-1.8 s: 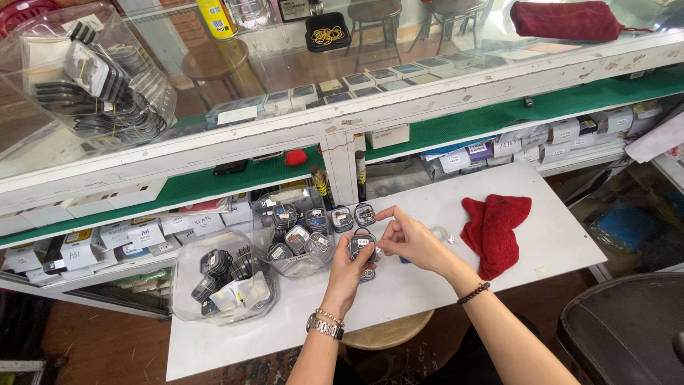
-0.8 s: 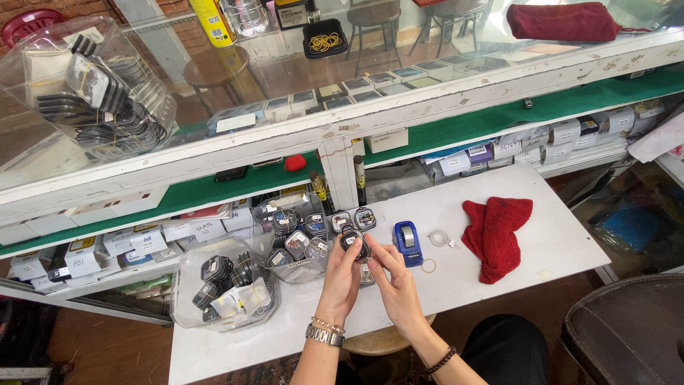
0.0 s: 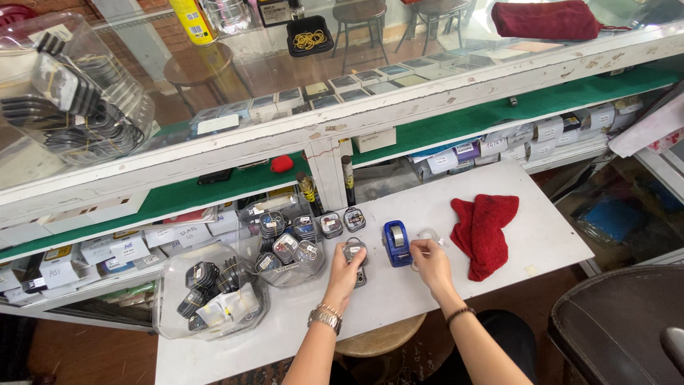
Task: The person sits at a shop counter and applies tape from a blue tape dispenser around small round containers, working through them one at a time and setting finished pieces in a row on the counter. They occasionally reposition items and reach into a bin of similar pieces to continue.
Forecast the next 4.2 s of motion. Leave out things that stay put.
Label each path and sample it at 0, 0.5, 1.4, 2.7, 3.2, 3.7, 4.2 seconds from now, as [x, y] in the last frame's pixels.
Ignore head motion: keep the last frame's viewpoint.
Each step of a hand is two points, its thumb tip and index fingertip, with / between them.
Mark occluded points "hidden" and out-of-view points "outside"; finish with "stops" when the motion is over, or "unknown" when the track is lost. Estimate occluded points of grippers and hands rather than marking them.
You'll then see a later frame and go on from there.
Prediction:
small clear case with dark rim: [354, 251] [378, 261] [378, 259] [375, 254] [376, 252] [374, 252] [370, 248]
left hand: [365, 247]/[360, 245] [387, 253]/[389, 250] [386, 249]/[388, 247] [376, 243]/[384, 243] [376, 242]/[385, 243] [386, 251]/[385, 244] [383, 243]/[382, 241]
right hand: [408, 246]/[408, 245] [400, 247]/[404, 253] [404, 259]/[403, 266] [393, 256]/[391, 234] [392, 255]/[386, 227] [392, 255]/[384, 218] [391, 249]/[384, 215]

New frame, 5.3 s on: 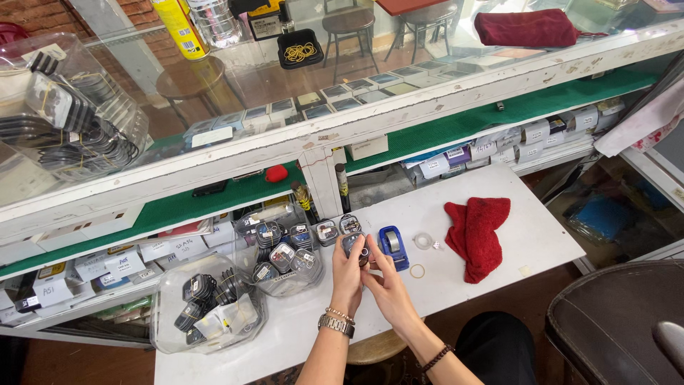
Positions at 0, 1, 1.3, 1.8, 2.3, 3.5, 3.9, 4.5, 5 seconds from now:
small clear case with dark rim: [356, 248] [353, 264] [361, 264] [359, 252] stops
small clear case with dark rim: [355, 283] [355, 283] [353, 280] [349, 276] [354, 276] [380, 260] [379, 260] [374, 255] [368, 250]
left hand: [360, 238]/[360, 239] [365, 262]/[355, 260] [381, 278]/[361, 257] [363, 283]/[342, 280] [361, 279]/[352, 275] [392, 269]/[379, 263] [392, 269]/[379, 262] [375, 259]/[376, 251] [367, 245]/[376, 240]
right hand: [363, 274]/[369, 237] [367, 262]/[365, 247] [365, 257]/[361, 247] [367, 253]/[367, 244] [407, 248]/[412, 247] [400, 267]/[402, 274] [398, 267]/[400, 273] [403, 261]/[401, 262] [386, 257]/[387, 242]

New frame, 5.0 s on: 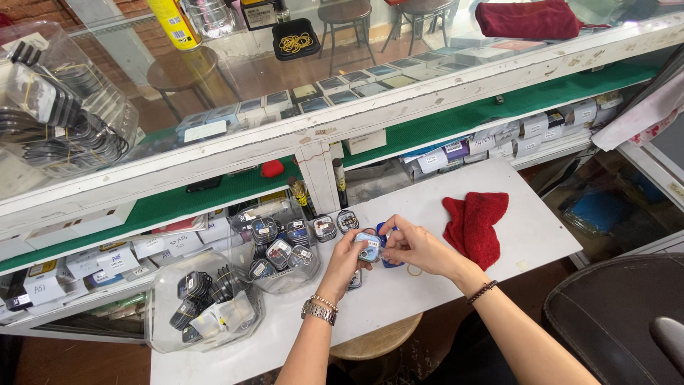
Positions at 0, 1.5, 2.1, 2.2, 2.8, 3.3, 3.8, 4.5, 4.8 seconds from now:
small clear case with dark rim: [367, 247] [359, 241] [359, 241] [358, 242] [361, 244] [351, 250] [376, 260] stops
left hand: [365, 240]/[374, 235] [372, 238]/[366, 225] [361, 239]/[362, 228] [359, 238]/[361, 228] [363, 242]/[364, 227] [360, 247]/[355, 242] [381, 251]/[388, 250] [378, 252]/[382, 250] [377, 250]/[380, 248]
right hand: [384, 252]/[385, 237] [389, 238]/[384, 244] [376, 240]/[370, 245] [377, 242]/[368, 242] [373, 250]/[351, 253] [406, 253]/[406, 253] [388, 248]/[392, 255] [394, 263]/[395, 270] [390, 260]/[394, 269]

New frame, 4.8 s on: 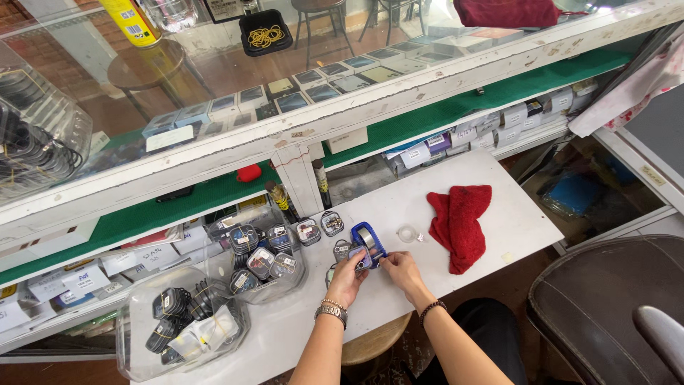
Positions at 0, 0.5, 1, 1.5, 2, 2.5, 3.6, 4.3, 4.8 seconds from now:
small clear case with dark rim: [361, 258] [355, 247] [351, 252] [349, 252] [348, 251] [340, 248] [331, 260] [361, 254] [345, 250]
left hand: [364, 248]/[367, 245] [355, 256]/[347, 242] [355, 249]/[358, 241] [354, 246]/[359, 242] [351, 243]/[357, 238] [347, 238]/[348, 237] [333, 251]/[335, 250] [338, 264]/[325, 258] [350, 279]/[331, 273]
right hand: [378, 256]/[382, 264] [384, 253]/[386, 255] [372, 248]/[371, 245] [367, 249]/[370, 248] [363, 242]/[365, 244] [373, 232]/[373, 221] [344, 267]/[333, 269] [363, 255]/[365, 245] [357, 265]/[355, 243]

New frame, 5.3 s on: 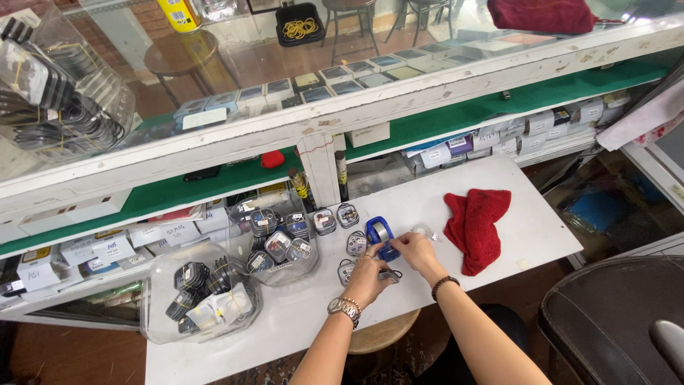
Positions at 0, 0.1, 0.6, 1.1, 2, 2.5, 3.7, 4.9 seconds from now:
small clear case with dark rim: [387, 276] [387, 273] [385, 274] [384, 276] [365, 249] [362, 248] [344, 242] [380, 274]
left hand: [391, 285]/[389, 274] [394, 279]/[390, 268] [389, 280]/[389, 273] [389, 284]/[386, 277] [362, 244]/[371, 240] [371, 249]/[371, 243] [346, 236]/[349, 233] [385, 264]/[381, 253]
right hand: [389, 240]/[395, 244] [382, 240]/[390, 241] [392, 247]/[394, 247] [392, 251]/[395, 258] [380, 254]/[378, 234] [380, 253]/[377, 228] [354, 254]/[346, 253] [380, 241]/[389, 246]

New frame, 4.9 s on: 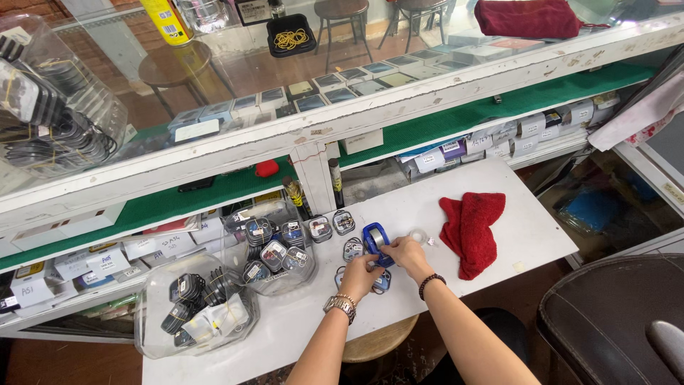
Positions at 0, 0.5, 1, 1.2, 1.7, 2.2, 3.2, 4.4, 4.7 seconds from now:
small clear case with dark rim: [381, 281] [381, 281] [381, 281] [381, 281] [363, 267] [357, 247] [357, 248] [350, 247] [345, 251]
left hand: [383, 270]/[379, 259] [382, 267]/[378, 260] [382, 266]/[376, 261] [381, 266]/[375, 261] [360, 251]/[362, 249] [358, 247]/[357, 230] [369, 245]/[359, 231] [351, 239]/[353, 237] [343, 243]/[347, 237]
right hand: [377, 246]/[386, 251] [387, 253]/[390, 255] [390, 261]/[393, 266] [387, 260]/[388, 267] [391, 254]/[396, 257] [381, 248]/[373, 242] [375, 252]/[369, 216] [360, 268]/[360, 237] [353, 270]/[345, 251]

